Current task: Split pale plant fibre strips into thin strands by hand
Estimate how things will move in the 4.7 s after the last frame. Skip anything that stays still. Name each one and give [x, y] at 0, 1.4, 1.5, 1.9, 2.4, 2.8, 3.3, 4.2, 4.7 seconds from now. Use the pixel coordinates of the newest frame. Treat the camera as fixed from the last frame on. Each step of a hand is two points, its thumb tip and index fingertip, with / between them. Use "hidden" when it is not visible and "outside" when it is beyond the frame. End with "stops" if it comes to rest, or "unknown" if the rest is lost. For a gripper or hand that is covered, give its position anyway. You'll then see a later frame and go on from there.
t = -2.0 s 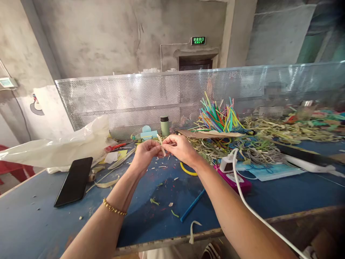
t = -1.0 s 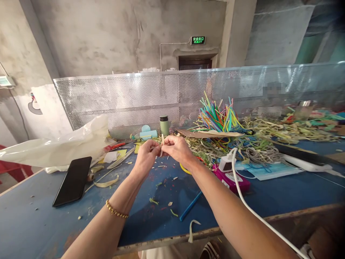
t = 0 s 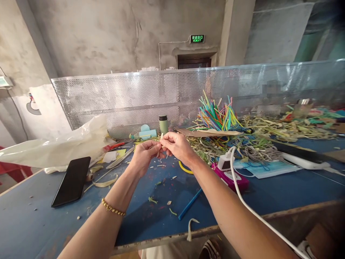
pale plant fibre strip: [161, 140] [159, 141] [157, 141] [157, 141] [160, 144] [158, 145] [155, 145] [156, 148] [156, 149]
left hand: [163, 145]/[163, 148] [162, 145]/[161, 149] [161, 145]/[160, 149] [159, 143]/[161, 147] [162, 147]/[163, 149] [160, 147]/[157, 151] [159, 149]/[160, 150] [163, 151]/[159, 151] [160, 155]/[159, 157]
right hand: [160, 141]/[161, 145] [159, 145]/[163, 149] [159, 145]/[163, 149] [160, 142]/[162, 147] [162, 141]/[163, 147] [162, 148]/[156, 146] [158, 145]/[158, 147] [158, 148]/[159, 148] [159, 150]/[161, 151]

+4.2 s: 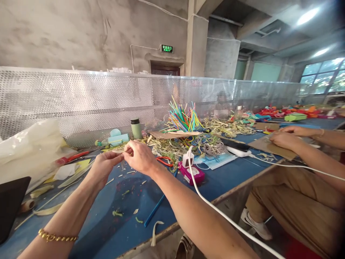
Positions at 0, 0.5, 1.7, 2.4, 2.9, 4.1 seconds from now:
pale plant fibre strip: [123, 153] [123, 154] [126, 147] [122, 147] [125, 146] [122, 145]
left hand: [130, 156]/[126, 156] [128, 159]/[127, 162] [128, 151]/[128, 151] [127, 149]/[128, 151] [129, 149]/[130, 153] [126, 147]/[125, 153]
right hand: [125, 153]/[126, 152] [127, 154]/[128, 156] [127, 147]/[129, 149] [124, 146]/[128, 149] [126, 143]/[129, 147] [126, 148]/[129, 153]

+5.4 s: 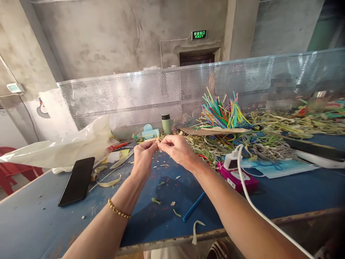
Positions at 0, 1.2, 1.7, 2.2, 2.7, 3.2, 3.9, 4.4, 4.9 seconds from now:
pale plant fibre strip: [157, 142] [168, 141] [160, 141] [162, 142] [152, 138] [163, 146] [166, 150] stops
left hand: [162, 141]/[163, 142] [167, 146]/[171, 143] [165, 147]/[165, 146] [165, 146]/[168, 147] [156, 139]/[155, 140] [166, 148]/[166, 148] [168, 152]/[168, 150] [167, 154]/[167, 155] [167, 152]/[167, 151]
right hand: [156, 145]/[161, 151] [167, 133]/[170, 139] [161, 144]/[161, 138] [165, 140]/[164, 142] [175, 129]/[173, 127] [165, 144]/[168, 153] [171, 144]/[167, 142] [165, 148]/[165, 153] [166, 144]/[165, 147]

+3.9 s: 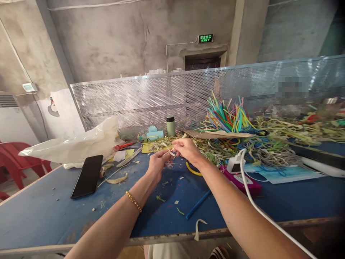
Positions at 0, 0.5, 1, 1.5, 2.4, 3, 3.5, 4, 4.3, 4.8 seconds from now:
pale plant fibre strip: [171, 152] [168, 151] [169, 151] [169, 151] [168, 148] [166, 149] [168, 145] stops
left hand: [174, 154]/[173, 152] [173, 156]/[172, 156] [172, 153]/[172, 152] [171, 155]/[172, 157] [171, 150]/[170, 152] [170, 149]/[167, 152] [173, 149]/[171, 152] [169, 146]/[169, 151] [167, 147]/[168, 153] [170, 147]/[172, 150]
right hand: [176, 146]/[172, 144] [171, 150]/[170, 154] [171, 146]/[170, 149] [171, 147]/[171, 151] [172, 149]/[169, 150] [168, 151]/[170, 154] [169, 144]/[172, 148] stops

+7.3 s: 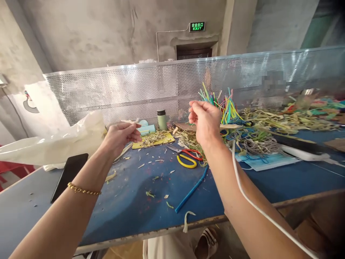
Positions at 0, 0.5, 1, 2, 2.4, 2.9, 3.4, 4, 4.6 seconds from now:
pale plant fibre strip: [133, 124] [157, 158] [155, 159] stops
red and yellow scissors: [187, 156] [187, 156] [186, 162] [185, 172] [181, 169] [191, 167] stops
tangled bunch of green fibres: [208, 150] [208, 150] [208, 150] [212, 159] [207, 142] [197, 118] [200, 125] [193, 129] [214, 127]
left hand: [140, 126]/[141, 128] [160, 158]/[155, 163] [145, 152]/[144, 149] [199, 155]/[207, 154] [193, 136]/[195, 139] [189, 118]/[188, 121] [191, 123]/[191, 126] [177, 125]/[179, 125] unknown
right hand: [191, 104]/[188, 105] [182, 138]/[182, 137] unknown

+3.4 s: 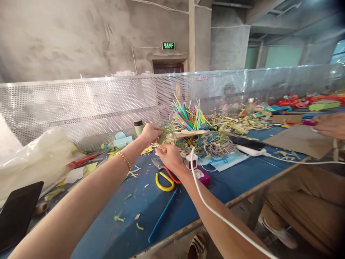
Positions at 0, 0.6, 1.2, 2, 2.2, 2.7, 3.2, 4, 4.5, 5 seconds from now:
tangled bunch of green fibres: [165, 136] [157, 141] [161, 142] [143, 147] [135, 150] [156, 153] [149, 149] [159, 151] [151, 152] [149, 155]
left hand: [162, 133]/[163, 135] [151, 135]/[153, 135] unknown
right hand: [158, 149]/[159, 151] [161, 148]/[162, 158] [167, 141]/[167, 150] [150, 148]/[151, 150] [139, 153]/[138, 152] [156, 118]/[155, 120] [159, 118]/[157, 120] [168, 137]/[166, 140] [156, 137]/[152, 131] [155, 150]/[159, 154]

